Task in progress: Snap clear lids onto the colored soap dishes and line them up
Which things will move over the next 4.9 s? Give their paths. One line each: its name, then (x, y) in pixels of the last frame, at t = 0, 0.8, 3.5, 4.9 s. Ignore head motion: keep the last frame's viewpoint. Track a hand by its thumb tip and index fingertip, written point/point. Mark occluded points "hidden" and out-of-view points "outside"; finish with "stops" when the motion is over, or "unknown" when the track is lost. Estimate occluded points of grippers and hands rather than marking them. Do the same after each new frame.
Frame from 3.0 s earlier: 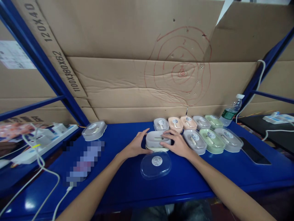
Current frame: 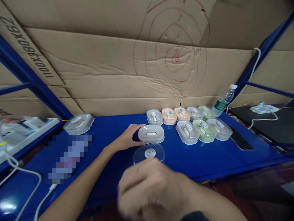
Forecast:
gray soap dish: (151, 134) (151, 134) (150, 137) (140, 118)
clear lid with sticker: (149, 155) (151, 160) (150, 135) (140, 116)
gray soap dish with clear lid: (187, 132) (187, 132) (187, 132) (168, 144)
green soap dish with clear lid: (204, 131) (204, 131) (204, 131) (187, 138)
right hand: (122, 213)/outside (152, 181)/(149, 153) (146, 154)/(152, 127) (170, 158)/(171, 137)

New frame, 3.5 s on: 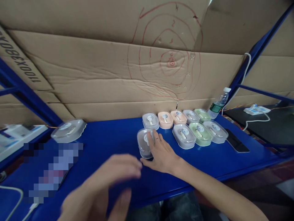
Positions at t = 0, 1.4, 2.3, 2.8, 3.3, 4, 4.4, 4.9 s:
gray soap dish: (146, 143) (136, 123) stops
clear lid with sticker: (147, 141) (136, 121) stops
gray soap dish: (68, 131) (68, 131) (68, 131) (66, 131) (73, 121) (148, 152) (146, 148) (145, 147)
clear lid with sticker: (68, 130) (68, 130) (68, 130) (67, 129) (74, 119) (149, 150) (148, 147) (150, 142)
gray soap dish with clear lid: (184, 136) (165, 150) (183, 137) stops
green soap dish with clear lid: (200, 133) (184, 143) (200, 134) stops
right hand: (142, 162)/(149, 133) (167, 165)/(168, 142) (186, 146)/(188, 129) (186, 145)/(188, 128) (186, 144)/(188, 129) (148, 165)/(147, 136) (147, 160)/(146, 137) (152, 151)/(152, 132)

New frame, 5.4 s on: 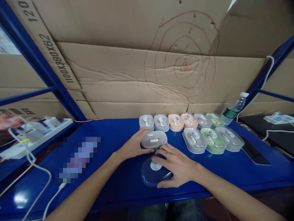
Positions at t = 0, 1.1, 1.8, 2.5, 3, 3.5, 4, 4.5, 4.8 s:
gray soap dish: (154, 141) (159, 142) (159, 141) (159, 141) (160, 141) (160, 142) (161, 137) (159, 140) (159, 140)
left hand: (154, 151)/(154, 132) (155, 153)/(155, 129) (154, 152)/(153, 128) (154, 153)/(153, 126) (154, 152)/(151, 126) (153, 152)/(152, 127) (154, 152)/(154, 129) (153, 152)/(151, 127) (154, 152)/(152, 127)
right hand: (157, 190)/(152, 159) (159, 151)/(158, 136) (160, 147)/(159, 139) (170, 130)/(166, 132) (164, 139)/(163, 132) (161, 147)/(162, 134) (164, 141)/(165, 130) (164, 144)/(161, 135) (163, 146)/(160, 136)

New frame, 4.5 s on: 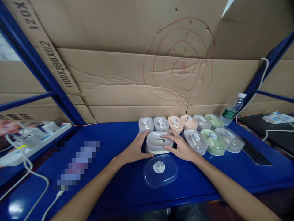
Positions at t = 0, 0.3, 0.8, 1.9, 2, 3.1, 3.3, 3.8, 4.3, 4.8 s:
gray soap dish: (159, 142) (159, 143) (159, 143) (159, 143) (159, 143) (159, 144) (160, 144) (159, 143) (160, 145) (162, 148)
clear lid with sticker: (160, 171) (160, 171) (160, 171) (160, 171) (160, 171) (160, 171) (160, 171) (157, 173) (163, 145) (162, 146)
left hand: (154, 156)/(151, 130) (154, 155)/(151, 130) (154, 156)/(153, 132) (154, 155)/(153, 132) (155, 155)/(154, 132) (156, 155)/(156, 135) stops
right hand: (164, 147)/(161, 137) (164, 149)/(160, 138) (164, 150)/(159, 139) (163, 150)/(159, 139) (163, 150)/(159, 139) (164, 152)/(159, 139) (164, 155)/(159, 137) (159, 194)/(149, 167) (163, 160)/(162, 138) (161, 156)/(158, 142)

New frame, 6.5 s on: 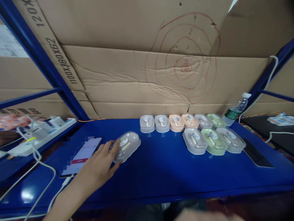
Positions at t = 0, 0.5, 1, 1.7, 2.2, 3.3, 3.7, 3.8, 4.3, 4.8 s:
gray soap dish: (125, 147) (130, 125) (133, 124) stops
clear lid with sticker: (125, 145) (130, 123) (133, 122) stops
gray soap dish with clear lid: (195, 141) (195, 141) (195, 141) (184, 144) (146, 154) (114, 132) (117, 125) stops
green soap dish with clear lid: (214, 141) (214, 141) (214, 141) (214, 141) (214, 141) (210, 143) (199, 152) (192, 153) (169, 145) (143, 145)
left hand: (119, 158)/(120, 141) (130, 133)/(125, 122) (132, 131)/(130, 119) (134, 131)/(130, 118) (154, 163)/(143, 142) (121, 140)/(115, 132) (128, 135)/(117, 121) (130, 135)/(117, 120) (130, 128)/(119, 119) (124, 122)/(124, 117)

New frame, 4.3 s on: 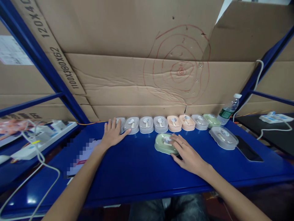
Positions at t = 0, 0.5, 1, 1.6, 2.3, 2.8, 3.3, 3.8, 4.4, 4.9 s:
green soap dish with clear lid: (167, 144) (143, 145) (130, 145) (124, 140) (121, 140) stops
gray soap dish: (224, 138) (224, 138) (224, 138) (218, 145) (165, 143) (162, 146) stops
clear lid with sticker: (224, 136) (224, 136) (224, 136) (218, 143) (165, 142) (162, 144) (179, 136) (198, 143) (196, 139) (196, 139)
left hand: (130, 130)/(119, 121) (124, 123)/(124, 119) (133, 141)/(136, 136) (124, 138)/(129, 132) (168, 151)/(167, 134) (163, 157)/(164, 137) (163, 161)/(162, 130) (161, 160)/(162, 134) (161, 159)/(163, 134) (163, 157)/(163, 134)
right hand: (174, 153)/(167, 143) (150, 157)/(142, 144) (174, 146)/(171, 131) (213, 153)/(215, 142) (167, 150)/(164, 143) (164, 156)/(162, 137) (180, 144)/(177, 131) (201, 150)/(195, 137) (201, 147)/(193, 136) (165, 156)/(160, 136)

